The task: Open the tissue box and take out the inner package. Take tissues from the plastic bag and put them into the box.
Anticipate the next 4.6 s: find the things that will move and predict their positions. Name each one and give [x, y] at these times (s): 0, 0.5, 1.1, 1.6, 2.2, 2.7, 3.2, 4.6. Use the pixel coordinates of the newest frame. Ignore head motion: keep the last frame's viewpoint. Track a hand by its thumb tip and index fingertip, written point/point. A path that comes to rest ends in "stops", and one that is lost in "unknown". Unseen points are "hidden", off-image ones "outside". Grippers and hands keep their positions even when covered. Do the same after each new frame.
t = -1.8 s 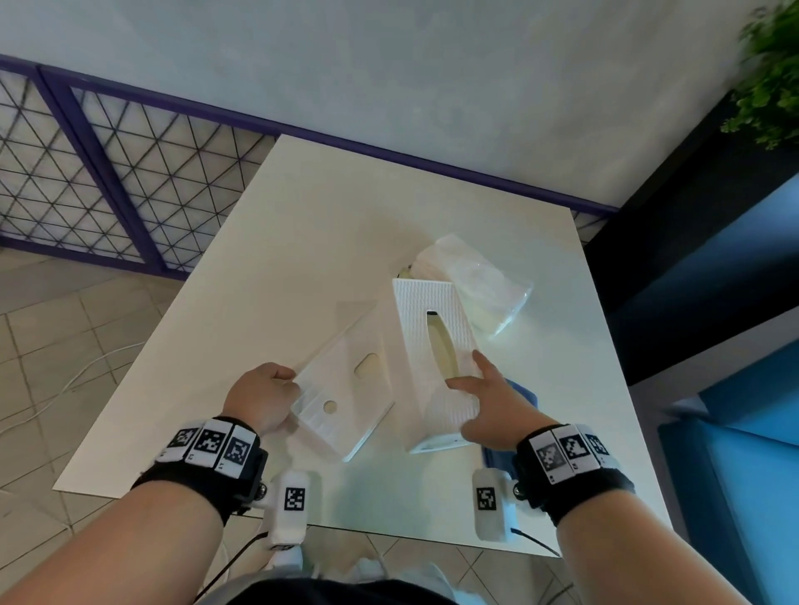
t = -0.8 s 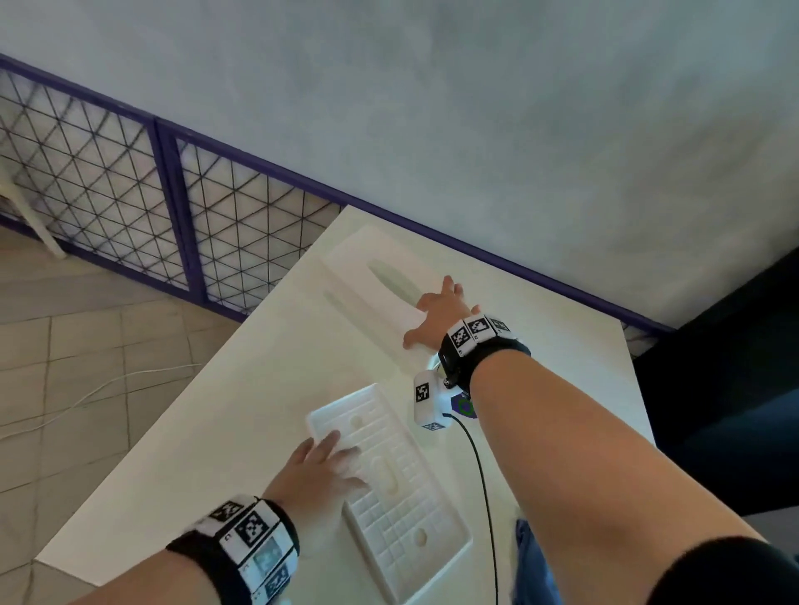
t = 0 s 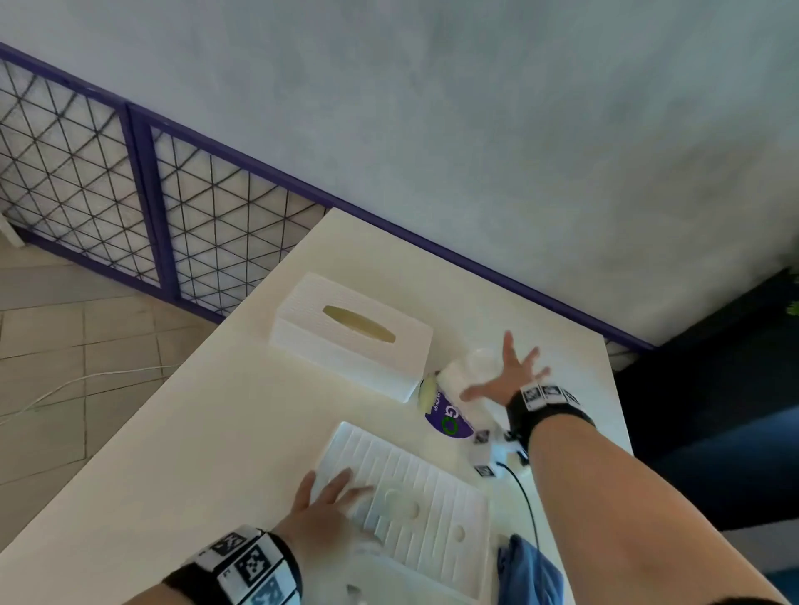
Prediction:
white ribbed tissue box base: [404, 505] [424, 491] [446, 529] stops
clear plastic tissue bag: [472, 380] [520, 392] [265, 423] [170, 513] [182, 511] [175, 509] [169, 514] [184, 498]
stack of white tissues: hidden hidden hidden hidden hidden hidden [225, 512] [307, 460]
left hand: [360, 588]/[386, 542] [434, 542]/[414, 467] [208, 482]/[236, 395] [218, 524]/[222, 460] [197, 536]/[205, 461] [182, 541]/[179, 462] [183, 543]/[178, 462] [194, 542]/[176, 457]
right hand: [465, 401]/[510, 332] [503, 453]/[561, 390] [333, 481]/[341, 414] [276, 490]/[257, 469] [322, 498]/[317, 488] [251, 480]/[291, 453] [248, 509]/[284, 516] [374, 423]/[374, 398]

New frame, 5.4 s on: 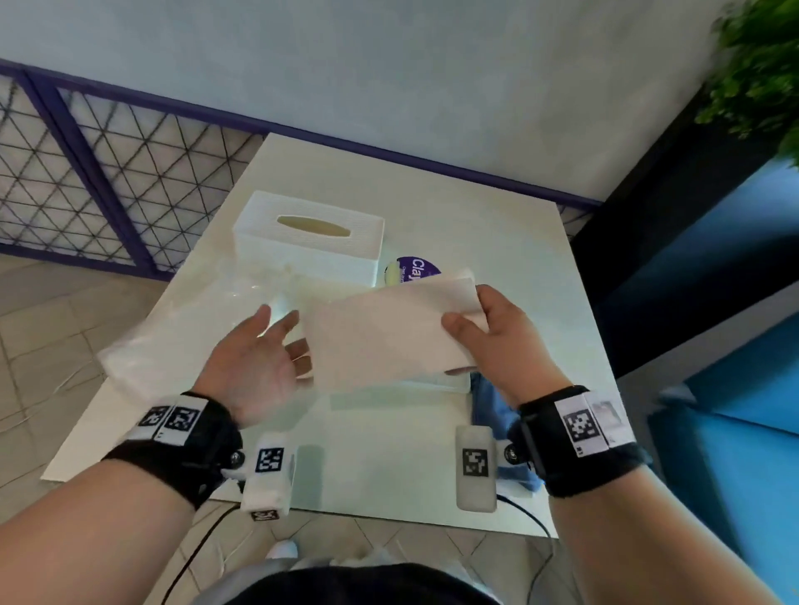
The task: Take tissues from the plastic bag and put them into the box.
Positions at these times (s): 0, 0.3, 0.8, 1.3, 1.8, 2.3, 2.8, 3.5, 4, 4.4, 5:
clear plastic tissue bag: [187, 334] [187, 334] [187, 334] [187, 334] [214, 325] [212, 345] [216, 348] [219, 340] [229, 349] [172, 346] [172, 346]
stack of white tissues: [392, 332] [384, 377] [386, 379] [395, 342] [406, 331] stops
stack of white tissues: hidden hidden hidden hidden hidden hidden hidden [226, 297] [257, 263] [296, 214] [352, 294]
left hand: [281, 309]/[318, 307] [330, 376]/[331, 356] [333, 376]/[328, 356] [353, 332]/[333, 315] [242, 354]/[165, 279] [231, 378]/[164, 305] [231, 377]/[167, 307] [217, 382]/[154, 303] [231, 399]/[180, 312] [205, 241]/[277, 263] [274, 299]/[338, 333]
right hand: [448, 315]/[453, 313] [433, 379]/[442, 363] [433, 395]/[439, 381] [443, 345]/[459, 338] [318, 290]/[322, 276] [233, 292]/[253, 277] [236, 291]/[244, 293] [238, 270]/[255, 270] [279, 219]/[289, 211] [320, 164]/[329, 169] [393, 270]/[387, 265]

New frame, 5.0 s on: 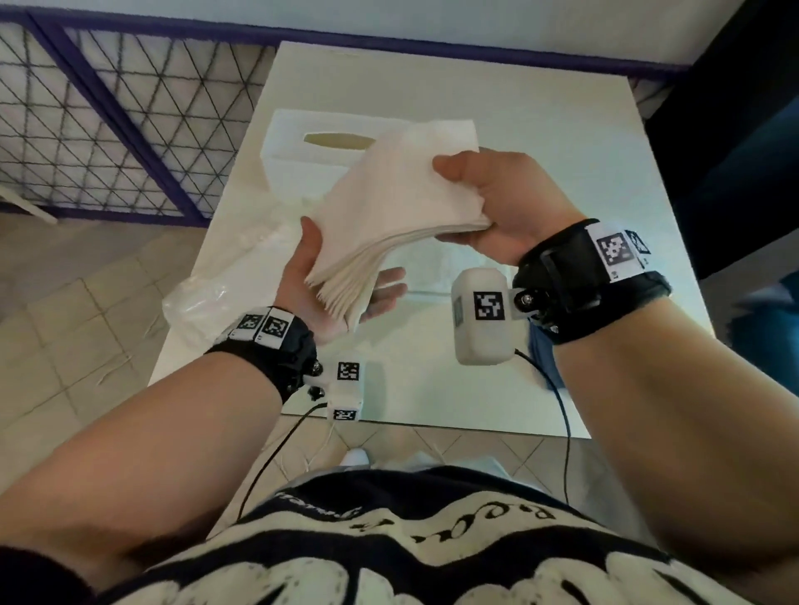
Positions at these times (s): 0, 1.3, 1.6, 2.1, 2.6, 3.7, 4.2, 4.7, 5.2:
clear plastic tissue bag: [227, 284] [227, 284] [227, 284] [273, 286] [281, 285] [257, 281] [240, 270] stops
stack of white tissues: [393, 206] [442, 237] [443, 247] [439, 241] stops
stack of white tissues: hidden hidden hidden hidden [281, 261] [289, 234] [377, 179] [433, 254] [425, 318]
left hand: [312, 221]/[382, 253] [394, 238]/[376, 224] [401, 252]/[375, 229] [322, 277]/[259, 197] [300, 315]/[254, 231] [304, 317]/[253, 243] [283, 181]/[312, 208] [388, 267]/[383, 240] [380, 339]/[374, 311]
right hand: [437, 167]/[429, 164] [487, 248]/[512, 229] [488, 259]/[517, 237] [324, 189]/[314, 180] [270, 247]/[308, 254] [313, 202]/[325, 202] [411, 153]/[415, 154] [480, 263]/[486, 240] [467, 342]/[480, 311]

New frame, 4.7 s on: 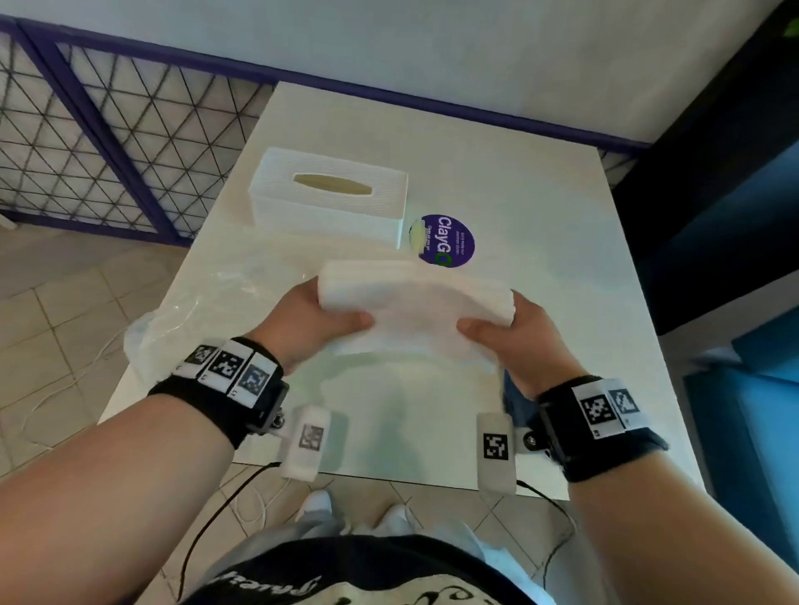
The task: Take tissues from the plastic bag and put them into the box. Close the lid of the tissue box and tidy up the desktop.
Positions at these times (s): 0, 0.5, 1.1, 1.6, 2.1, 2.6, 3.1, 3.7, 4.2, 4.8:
white slotted tissue box cover: [330, 197] [330, 197] [330, 197] [330, 197] hidden hidden hidden [424, 296] [426, 300] [424, 303]
clear plastic tissue bag: [206, 312] [206, 312] [206, 312] [206, 312] [206, 312] [206, 312] [206, 312] [254, 267] [241, 270] [241, 270]
stack of white tissues: [416, 309] [403, 369] [427, 285] [403, 305] [403, 305] [403, 305] [403, 305] hidden hidden hidden
left hand: [369, 318]/[366, 289] [355, 387]/[351, 358] [378, 280]/[364, 272] [349, 287]/[352, 266] unknown
right hand: [460, 321]/[467, 298] [443, 395]/[458, 364] [476, 291]/[491, 275] [461, 254]/[481, 230] unknown

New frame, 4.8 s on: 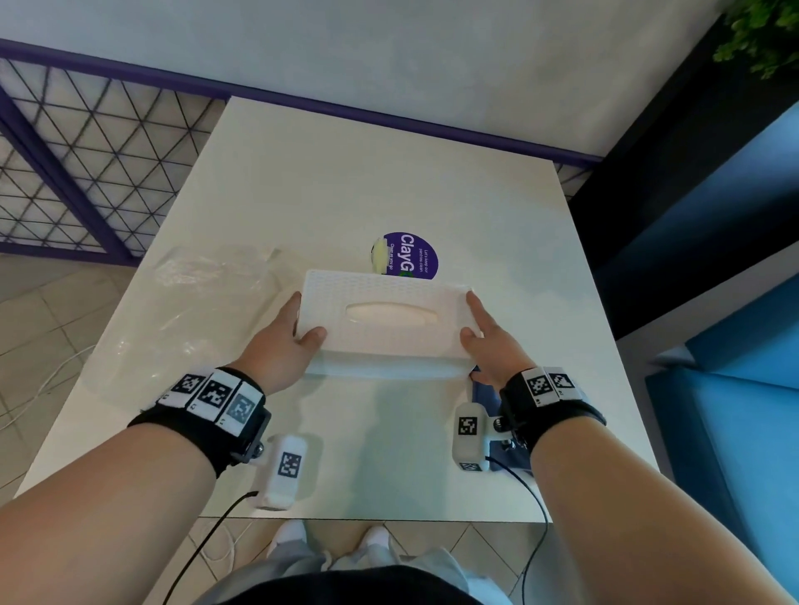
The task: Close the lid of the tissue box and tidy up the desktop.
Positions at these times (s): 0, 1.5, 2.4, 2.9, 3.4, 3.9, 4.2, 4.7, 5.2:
left hand: [322, 328]/[300, 288] [300, 333]/[318, 283] [303, 332]/[319, 284] [305, 332]/[319, 284] [302, 334]/[319, 284] [303, 335]/[318, 284] [305, 332]/[320, 283] [303, 334]/[319, 283] [332, 331]/[322, 293]
right hand: [463, 328]/[468, 287] [382, 315]/[383, 306] [374, 309]/[386, 308] [368, 310]/[398, 309] [351, 316]/[399, 300] [354, 305]/[399, 300] [393, 310]/[387, 290] [401, 276]/[398, 272] [424, 315]/[431, 287]

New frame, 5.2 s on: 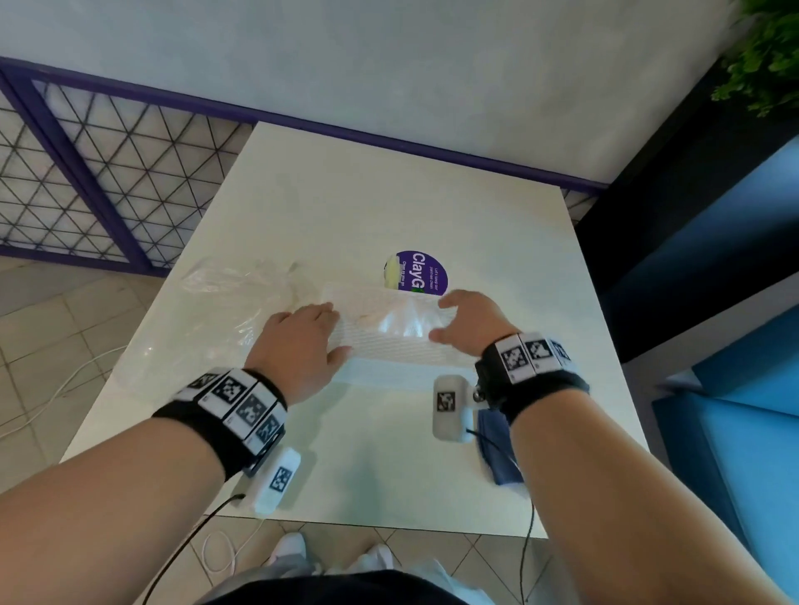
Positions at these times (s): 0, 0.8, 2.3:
white slotted tissue box cover: [399, 339] [401, 303] [399, 296]
clear plastic tissue bag: [206, 318] [206, 318] [368, 349]
left hand: [348, 341]/[339, 306] [303, 279]/[287, 236] [322, 341]/[330, 329]
right hand: [435, 330]/[441, 304] [394, 287]/[395, 266] [435, 329]/[419, 316]

